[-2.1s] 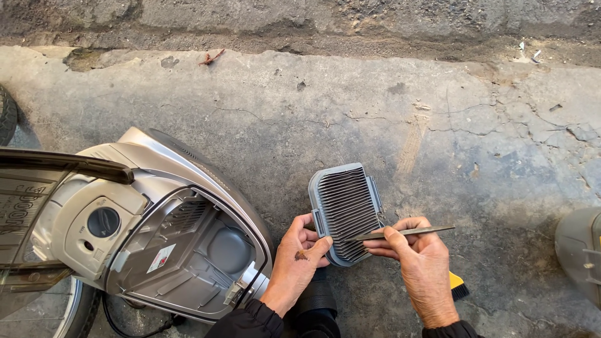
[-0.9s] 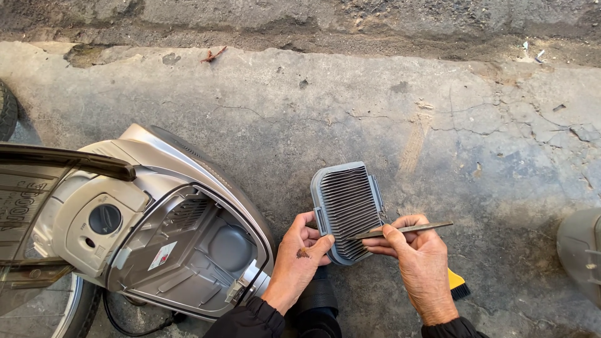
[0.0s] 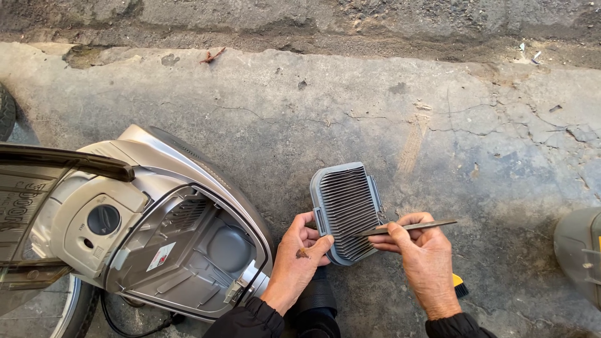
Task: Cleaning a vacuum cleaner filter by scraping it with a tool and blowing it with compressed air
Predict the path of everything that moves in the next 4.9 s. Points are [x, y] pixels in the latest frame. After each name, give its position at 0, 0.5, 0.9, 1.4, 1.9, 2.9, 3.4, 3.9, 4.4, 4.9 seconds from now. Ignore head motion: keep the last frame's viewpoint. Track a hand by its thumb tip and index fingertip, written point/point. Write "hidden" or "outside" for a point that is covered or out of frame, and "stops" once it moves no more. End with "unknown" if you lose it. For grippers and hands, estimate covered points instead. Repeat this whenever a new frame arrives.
metal tweezers: [405, 228] [423, 226] [419, 227] [415, 226] [424, 226] [421, 224] [422, 226] [431, 227] [425, 224] [430, 224]
right hand: [392, 224]/[398, 226] [407, 222]/[413, 225] [404, 222]/[411, 225] [400, 222]/[405, 225] [411, 222]/[417, 225] [410, 222]/[417, 224] [408, 224]/[413, 226] [416, 223]/[423, 227] stops

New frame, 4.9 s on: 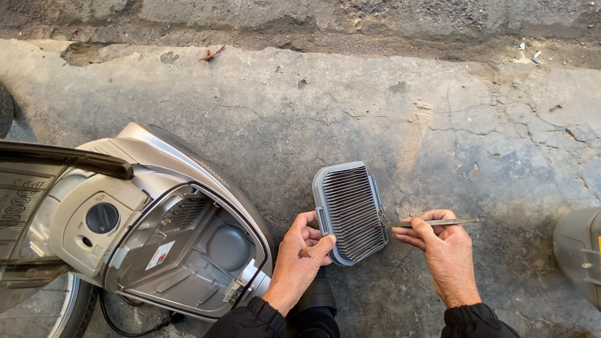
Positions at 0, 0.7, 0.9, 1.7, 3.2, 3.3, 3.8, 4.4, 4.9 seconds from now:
metal tweezers: [430, 223] [425, 222] [427, 221] [425, 221] [441, 229] [427, 232] [404, 235] [410, 230] [399, 231]
left hand: [333, 235]/[325, 215] [333, 235]/[325, 214] [332, 235]/[325, 215] [333, 236]/[326, 215] [330, 231]/[323, 209] [330, 233]/[324, 210] [333, 245]/[316, 203] stops
right hand: [415, 218]/[419, 224] [412, 219]/[418, 222] [411, 219]/[416, 223] [412, 219]/[418, 221] [420, 224]/[428, 225] [413, 227]/[422, 227] [392, 229]/[399, 230] [397, 226]/[404, 229] [388, 226]/[397, 228]

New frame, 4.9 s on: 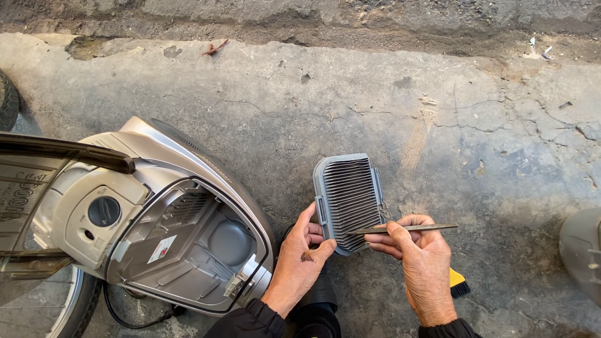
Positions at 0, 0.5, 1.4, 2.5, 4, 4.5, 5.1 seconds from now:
metal tweezers: [402, 229] [404, 228] [430, 224] [424, 226] [420, 228] [415, 228] [414, 225]
right hand: [391, 224]/[400, 226] [391, 223]/[400, 227] [412, 219]/[420, 222] [414, 222]/[418, 224] [407, 221]/[415, 224] stops

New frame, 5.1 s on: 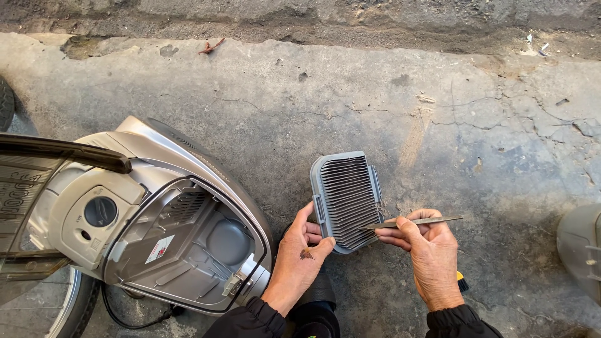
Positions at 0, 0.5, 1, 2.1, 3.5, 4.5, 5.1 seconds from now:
metal tweezers: [412, 223] [409, 226] [409, 227] [425, 230] [396, 245] [403, 238] [399, 236]
right hand: [400, 219]/[410, 222] [398, 222]/[405, 224] [393, 221]/[402, 221] [416, 224]/[421, 226] [384, 240]/[390, 240] [390, 231]/[398, 231] [391, 232]/[400, 231]

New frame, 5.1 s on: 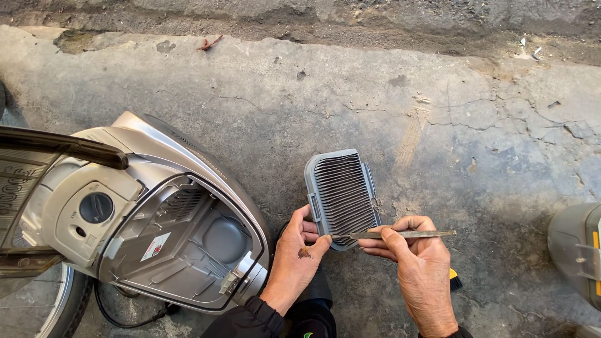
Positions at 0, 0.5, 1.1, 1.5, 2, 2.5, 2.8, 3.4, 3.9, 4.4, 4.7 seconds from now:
grey pleated vacuum filter: [342, 199] [342, 199] [342, 200] [342, 199] [342, 199] [343, 200] [343, 199] [346, 199] [355, 200] stops
metal tweezers: [396, 235] [399, 236] [404, 232] [400, 231] [420, 223] [413, 225] [422, 221] [416, 225] [403, 240] [450, 240] [436, 241]
left hand: [329, 238]/[319, 205] [329, 238]/[318, 205] [329, 238]/[316, 205] [328, 237]/[318, 205] [329, 237]/[318, 205] [329, 237]/[320, 205] [330, 238]/[322, 206] [336, 238]/[327, 207] [345, 240]/[336, 212] [343, 240]/[334, 215] [340, 235]/[338, 218]
right hand: [388, 230]/[397, 230] [392, 231]/[400, 231] [398, 230]/[406, 229] [391, 228]/[399, 227] [413, 221]/[422, 221] [405, 221]/[412, 222] [413, 218]/[421, 219] [404, 222]/[409, 222] [393, 239]/[394, 233] [437, 235]/[442, 236] [424, 237]/[426, 237]

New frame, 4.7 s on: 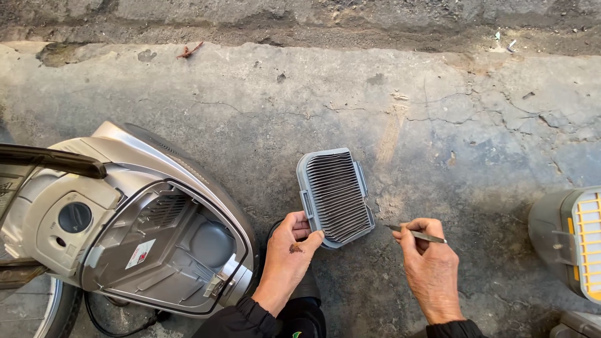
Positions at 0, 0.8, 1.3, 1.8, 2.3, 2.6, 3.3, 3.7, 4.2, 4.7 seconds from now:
metal tweezers: [415, 234] [391, 237] [378, 236] [395, 230] [392, 230] [383, 231] [402, 224] [381, 228] [396, 224] [408, 225]
left hand: [321, 233]/[319, 217] [319, 241]/[305, 213] [317, 242]/[303, 211] [317, 240]/[313, 217] stops
right hand: [404, 231]/[406, 231] [380, 235]/[386, 235] [361, 235]/[367, 234] [379, 227]/[384, 228] [375, 228]/[381, 229] [367, 229]/[372, 231] [388, 220]/[394, 221] [370, 226]/[376, 228] [381, 221]/[387, 223] [388, 221]/[396, 222]

